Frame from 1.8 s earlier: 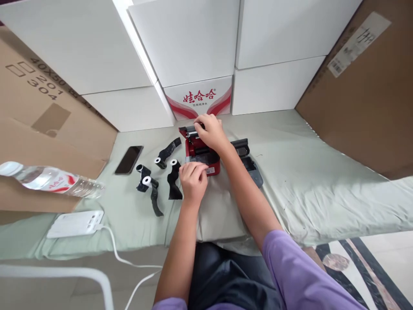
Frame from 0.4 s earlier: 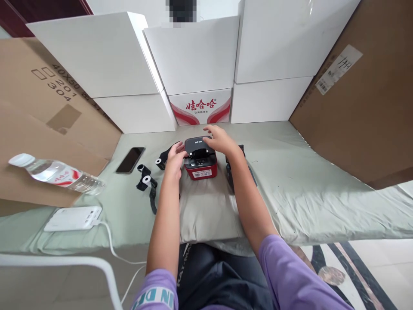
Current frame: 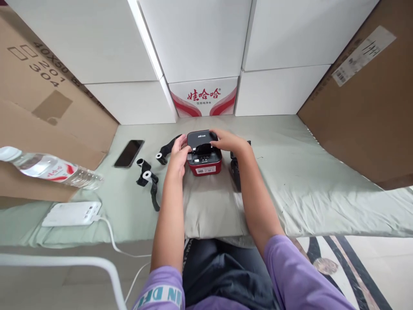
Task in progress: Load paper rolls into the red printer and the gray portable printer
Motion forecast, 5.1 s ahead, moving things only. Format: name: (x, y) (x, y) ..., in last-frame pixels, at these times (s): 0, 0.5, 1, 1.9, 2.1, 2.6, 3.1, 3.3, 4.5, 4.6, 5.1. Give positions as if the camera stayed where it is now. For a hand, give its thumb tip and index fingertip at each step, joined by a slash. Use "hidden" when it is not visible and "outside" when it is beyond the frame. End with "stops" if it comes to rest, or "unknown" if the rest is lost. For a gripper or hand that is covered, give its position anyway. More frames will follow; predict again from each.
gray portable printer: (236, 172) (236, 172) (244, 170) (246, 175) (247, 177) (247, 178) (248, 177) (246, 173) (251, 180) stops
loose black paper strip: (143, 174) (143, 174) (143, 174) (143, 174) (143, 174) (143, 174) (143, 174) (143, 174) (146, 151) (146, 149) (126, 156)
black tube core: (144, 164) (144, 164) (144, 164) (144, 164) (144, 164) (144, 164) (144, 164) (144, 164) hidden hidden (159, 143)
left hand: (191, 149)/(187, 133) (192, 150)/(189, 137) (182, 146)/(181, 142) (230, 169)/(228, 169) (230, 171)/(231, 170) (233, 176)/(236, 174) (233, 173)/(237, 157) (230, 173)/(238, 163) unknown
right hand: (212, 143)/(208, 132) (213, 146)/(209, 133) (250, 138)/(251, 143) (255, 137)/(247, 151) (254, 138)/(245, 151) (257, 138)/(245, 151) (260, 139)/(248, 149) (259, 139)/(247, 148) (254, 142)/(248, 145) stops

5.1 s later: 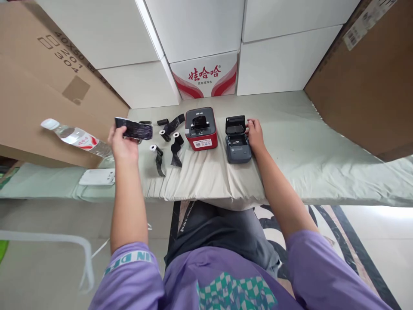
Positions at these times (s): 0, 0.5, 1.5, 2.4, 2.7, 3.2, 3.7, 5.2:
loose black paper strip: (134, 129) (138, 130) (148, 130) (150, 133) (150, 133) (145, 110) (196, 135) (229, 124)
black tube core: (163, 121) (163, 121) (193, 99) (234, 121) (234, 121) (228, 125) (222, 132) (230, 124)
right hand: (249, 118)/(246, 122) (248, 119)/(247, 122) (240, 123)/(241, 115) (241, 121)/(233, 121) (241, 121)/(234, 120) (231, 128)/(232, 124) (224, 137)/(224, 128) (235, 124)/(233, 118)

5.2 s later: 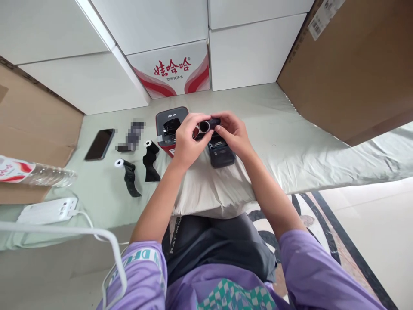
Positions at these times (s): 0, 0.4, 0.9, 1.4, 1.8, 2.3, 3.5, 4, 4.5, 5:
loose black paper strip: (206, 127) (207, 138) (219, 151) (221, 154) (216, 147) (220, 146) stops
black tube core: (208, 126) (211, 133) (221, 135) (222, 139) (216, 133) (217, 136) hidden hidden hidden hidden
black paper roll with white end: (130, 139) (130, 139) (130, 139) (130, 139) (130, 139) (130, 139) (130, 139) (130, 139) (130, 139) (120, 137)
left hand: (215, 131)/(210, 121) (215, 139)/(212, 127) (209, 138)/(213, 128) (221, 144)/(221, 134) (213, 138)/(212, 126) (215, 140)/(213, 135) (212, 142)/(214, 135) (211, 148)/(219, 137) (116, 130)/(116, 127) unknown
right hand: (214, 126)/(211, 118) (210, 135)/(210, 120) (217, 135)/(215, 124) (217, 141)/(216, 129) (221, 134)/(221, 127) (218, 138)/(220, 130) (218, 134)/(222, 142) (220, 149)/(218, 142) (242, 138)/(243, 129) (241, 135)/(242, 131)

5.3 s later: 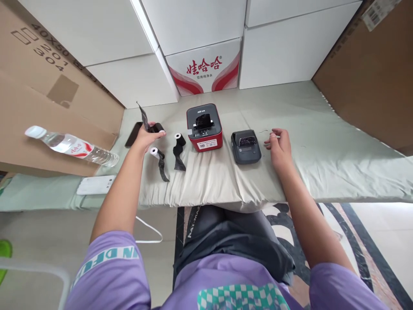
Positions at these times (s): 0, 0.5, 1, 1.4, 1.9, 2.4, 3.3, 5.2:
black paper roll with wide tail: (203, 121) (203, 121) (203, 121) (203, 121) (203, 121) (206, 118) (131, 166) (136, 165)
black paper roll with white end: (151, 125) (161, 127) (216, 120) stops
right hand: (271, 134)/(271, 131) (271, 133)/(270, 133) (272, 133)/(271, 133) (272, 133)/(270, 133) (270, 121)/(267, 130) (269, 113)/(266, 120) (271, 112)/(268, 120) (272, 108)/(267, 116)

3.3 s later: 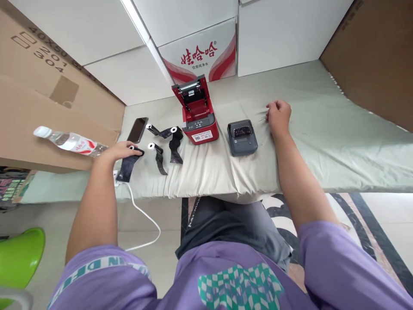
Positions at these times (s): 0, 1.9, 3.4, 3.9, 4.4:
black paper roll with wide tail: (130, 161) (136, 155) stops
left hand: (146, 152)/(138, 148) (197, 88)/(193, 85) (229, 147)/(227, 149) (226, 145)/(225, 146) (229, 122)/(232, 119)
right hand: (270, 99)/(267, 108) (271, 94)/(267, 104) (260, 102)/(254, 115) (263, 100)/(255, 106) (264, 101)/(257, 108)

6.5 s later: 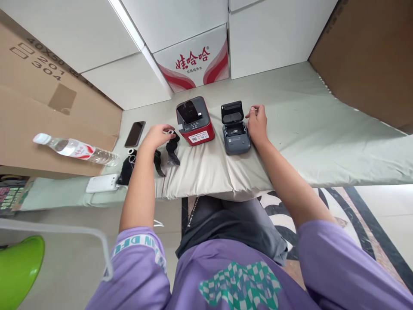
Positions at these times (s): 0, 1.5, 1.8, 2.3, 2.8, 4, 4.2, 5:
white paper roll with black tail: (172, 145) (231, 134) (234, 140) (234, 139) (234, 137) (236, 130) (238, 131) (234, 132)
left hand: (175, 136)/(174, 131) (238, 127)/(227, 121) (230, 132)/(232, 131) (227, 131)/(234, 129) (228, 131)/(232, 126) (228, 128)/(229, 121) (229, 130)/(234, 122) (227, 130)/(233, 117)
right hand: (253, 103)/(247, 106) (251, 102)/(249, 110) (244, 106)/(245, 113) (236, 121)/(237, 123) (239, 124)/(238, 121) (239, 114)/(239, 121) (241, 112)/(242, 120) (232, 120)/(233, 120)

